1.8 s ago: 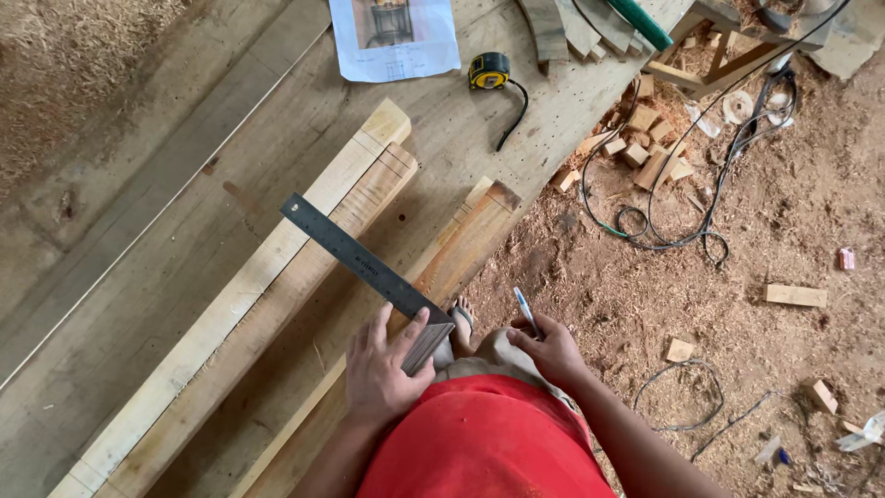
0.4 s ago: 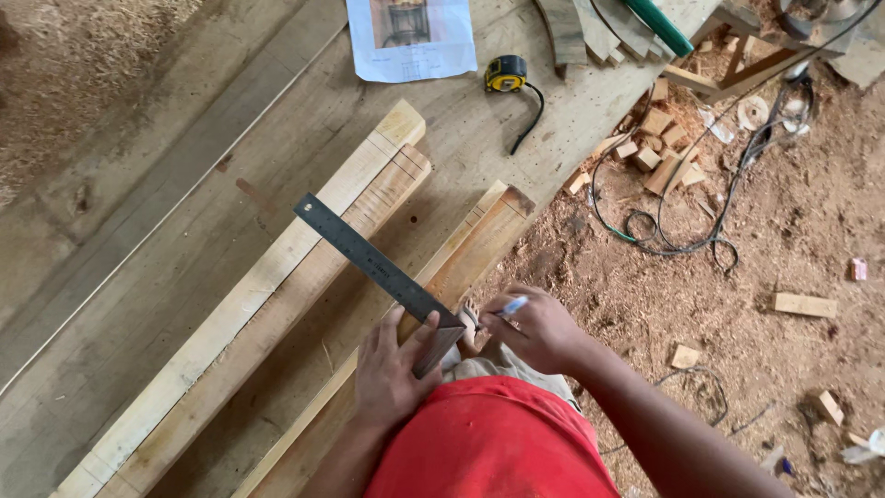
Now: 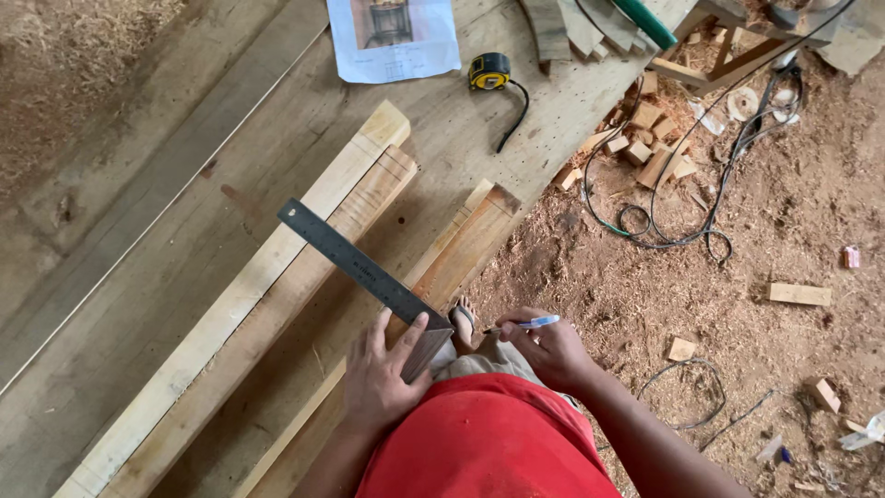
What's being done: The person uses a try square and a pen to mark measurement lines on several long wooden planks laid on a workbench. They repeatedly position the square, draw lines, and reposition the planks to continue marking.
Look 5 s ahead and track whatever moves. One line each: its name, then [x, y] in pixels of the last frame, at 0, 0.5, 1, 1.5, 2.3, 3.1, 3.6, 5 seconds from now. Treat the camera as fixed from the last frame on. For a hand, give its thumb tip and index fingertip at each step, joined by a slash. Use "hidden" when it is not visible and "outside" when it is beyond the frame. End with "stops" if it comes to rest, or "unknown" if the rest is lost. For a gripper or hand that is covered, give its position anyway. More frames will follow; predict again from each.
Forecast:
metal try square: [382, 285] [388, 282] [387, 281] [387, 280] [388, 282] [372, 335] [270, 486] outside
blue and white pen: [528, 324] [534, 319] [532, 317] [506, 289] [481, 310] [465, 319] [300, 439] outside
left hand: [428, 371]/[424, 315] [433, 361]/[429, 311] [431, 365]/[428, 311] [436, 367]/[429, 313] [431, 368]/[428, 316] [413, 429]/[382, 404] outside outside
right hand: [507, 329]/[503, 325] [514, 323]/[510, 318] [510, 321]/[505, 315] [483, 290]/[473, 287] [453, 313]/[446, 302] [462, 341]/[464, 341] [308, 457]/[324, 432] outside

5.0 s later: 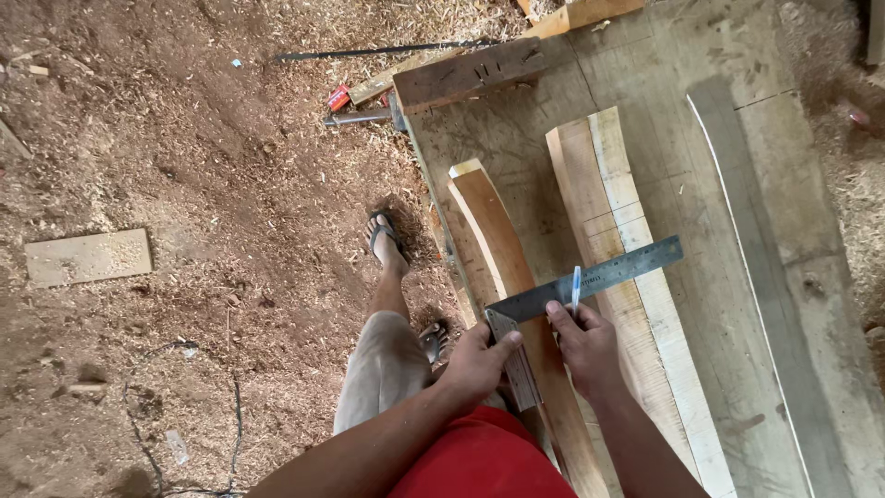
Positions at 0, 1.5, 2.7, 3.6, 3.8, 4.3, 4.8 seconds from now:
metal try square: [553, 296] [536, 294] [544, 283] [541, 285] [540, 285] [502, 294] [489, 293]
blue and white pen: [575, 292] [583, 252] [563, 282] [554, 283] [602, 272] [549, 263] [539, 260]
left hand: [516, 335]/[518, 339] [517, 330]/[517, 332] [506, 320]/[506, 320] [501, 319]/[503, 323] [501, 318]/[503, 323] [499, 319]/[501, 322] [494, 315]/[496, 320]
right hand: [554, 307]/[552, 319] [553, 254]/[544, 267] [545, 296]/[543, 313] [542, 299]/[535, 314] [581, 282]/[565, 290] [524, 265]/[511, 271] [512, 267]/[502, 272]

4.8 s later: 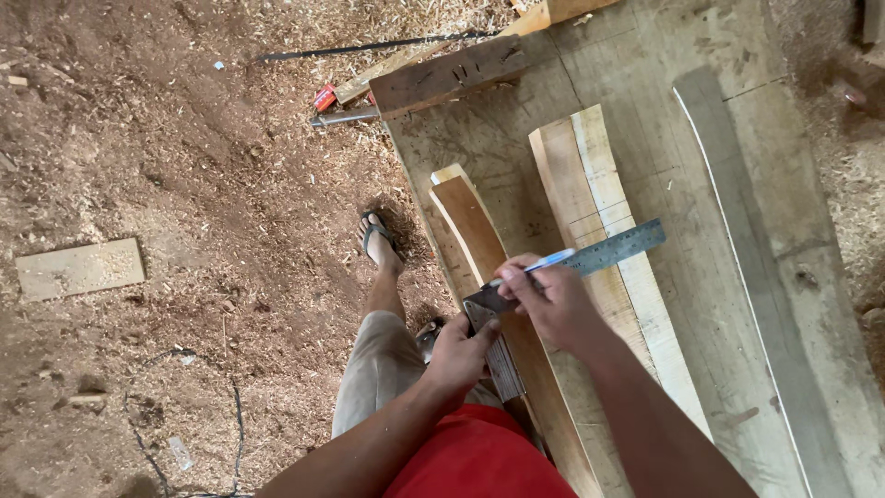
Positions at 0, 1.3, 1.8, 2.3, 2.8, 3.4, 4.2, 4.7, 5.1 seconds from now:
metal try square: [491, 299] outside hidden hidden hidden hidden hidden hidden hidden
blue and white pen: [539, 264] hidden hidden hidden hidden [681, 493] outside [676, 476] [665, 466]
curved brown plank with dark end: [557, 429] [663, 491] [670, 486] [710, 472] [691, 468] [676, 473] [706, 488] [686, 457] [680, 452]
left hand: [497, 321]/[500, 325] [573, 446]/[620, 413] [576, 421]/[608, 405] [600, 403]/[634, 367] [593, 398]/[624, 370] [594, 415]/[620, 379] [595, 433]/[651, 396] [599, 393]/[627, 364] [603, 386]/[613, 356]
right hand: [512, 273]/[503, 278] outside outside outside outside outside outside [645, 497]/[683, 477] [630, 495]/[671, 479]

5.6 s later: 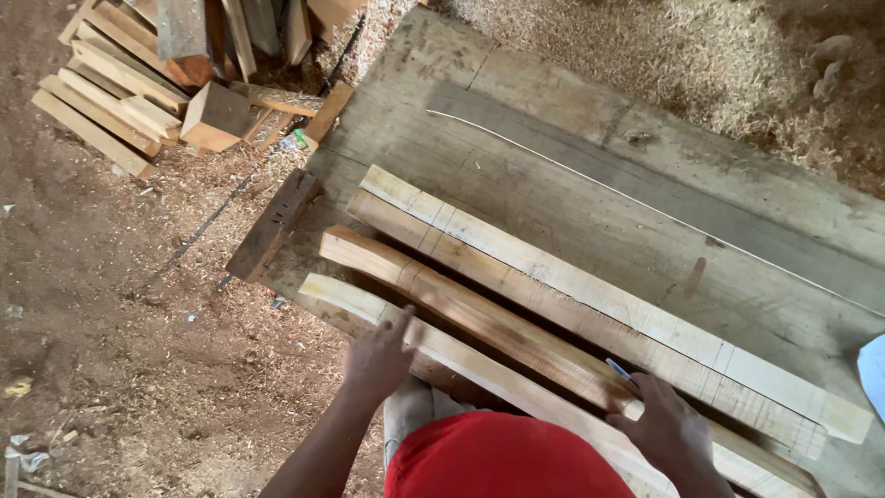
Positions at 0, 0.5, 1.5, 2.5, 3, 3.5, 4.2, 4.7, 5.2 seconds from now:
blue and white pen: [621, 371] [623, 367] [629, 374] [634, 371] stops
left hand: [415, 353]/[408, 304] [421, 363]/[418, 325] [427, 355]/[422, 314] [453, 367]/[436, 329] [455, 371]/[437, 331] [450, 376]/[434, 337] stops
right hand: [609, 419]/[634, 379] [611, 415]/[639, 376] [621, 402]/[639, 371] [624, 405]/[644, 373] stops

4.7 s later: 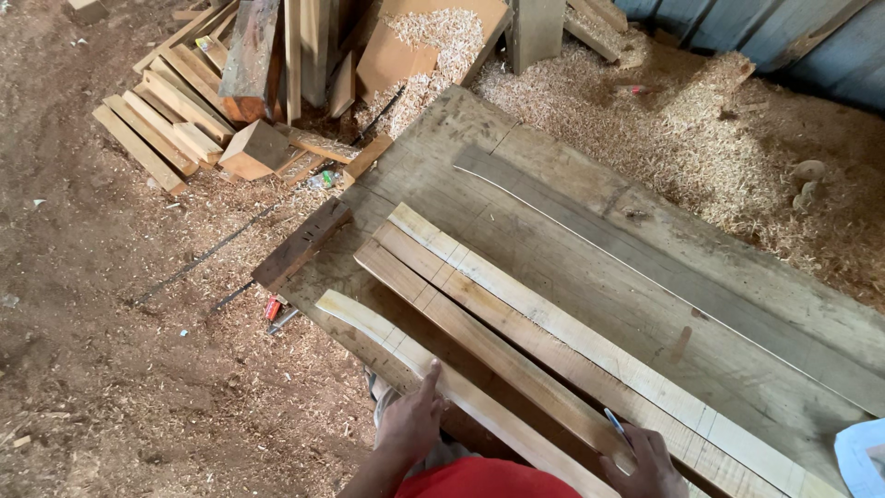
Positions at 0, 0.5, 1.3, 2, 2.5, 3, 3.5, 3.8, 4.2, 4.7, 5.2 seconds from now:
blue and white pen: [615, 422] [615, 423] [614, 422] [613, 419] [612, 420] [609, 413] [599, 415] [600, 421] [617, 471] [596, 489] outside
curved brown plank with dark end: [545, 393] [546, 395] [545, 392] [545, 390] [544, 391] [544, 388] [544, 392] [540, 394] [520, 388] stops
curved pale plank: [514, 432] [515, 433] [513, 430] [512, 428] [511, 427] [516, 432] [514, 431] [514, 431] [514, 437] [482, 426] [480, 414]
left hand: [447, 404]/[433, 363] [446, 404]/[434, 363] [445, 402]/[434, 359] [446, 399]/[434, 357] [446, 400]/[436, 358] [447, 404]/[437, 358] [474, 376]/[478, 350] [482, 375]/[488, 345] [449, 429]/[468, 378] [440, 410]/[454, 381] [458, 428]/[494, 356]
right hand: [603, 457]/[622, 424] [603, 458]/[622, 424] [602, 457]/[621, 422] [600, 455]/[620, 422] [601, 456]/[619, 421] [604, 455]/[621, 421] [593, 458]/[608, 422] [592, 466]/[608, 420] outside/[621, 469] outside outside

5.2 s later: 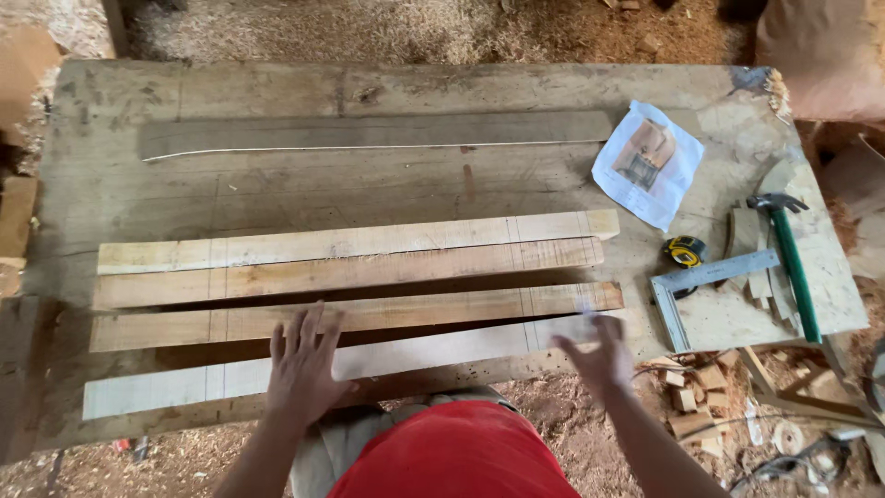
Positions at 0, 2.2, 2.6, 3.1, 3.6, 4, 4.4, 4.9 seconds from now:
metal try square: [697, 275] [697, 275] [697, 275] [697, 275] [690, 273] [696, 280] [696, 324] [633, 308]
blue and white pen: [586, 315] [614, 267] [613, 259] [650, 286] [673, 307] [669, 308] [648, 358] [665, 393]
tan plank with saw marks: [357, 273] [358, 275] [359, 301] [381, 365] [400, 368] stops
left hand: [356, 386]/[341, 305] [150, 299]/[109, 295] [138, 305]/[112, 313] unknown
right hand: [551, 344]/[587, 312] [595, 277]/[599, 278] [594, 268]/[600, 273] [633, 296]/[645, 322] [647, 314]/[671, 317] [644, 317]/[664, 325] [610, 363]/[615, 372] [641, 391]/[646, 391]

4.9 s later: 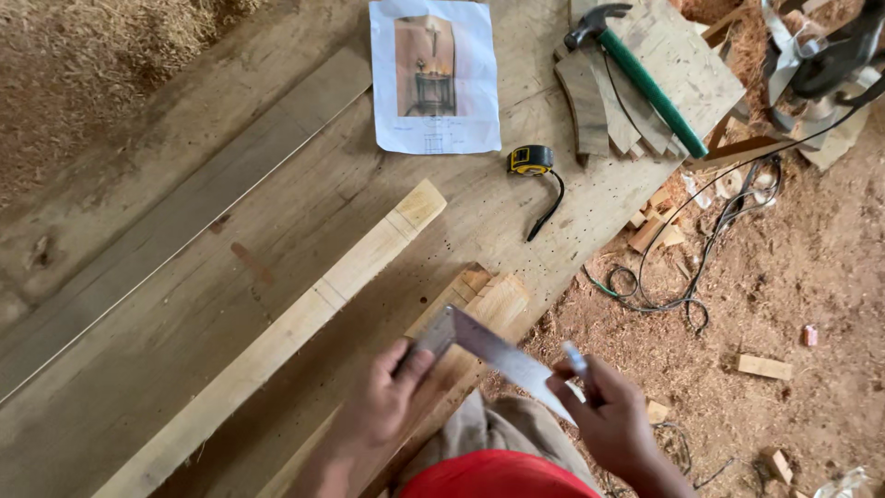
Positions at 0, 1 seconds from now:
blue and white pen: [578, 365] [588, 323]
left hand: [427, 356]/[431, 364] [437, 347]/[429, 344]
right hand: [553, 383]/[560, 371] [562, 332]/[566, 327]

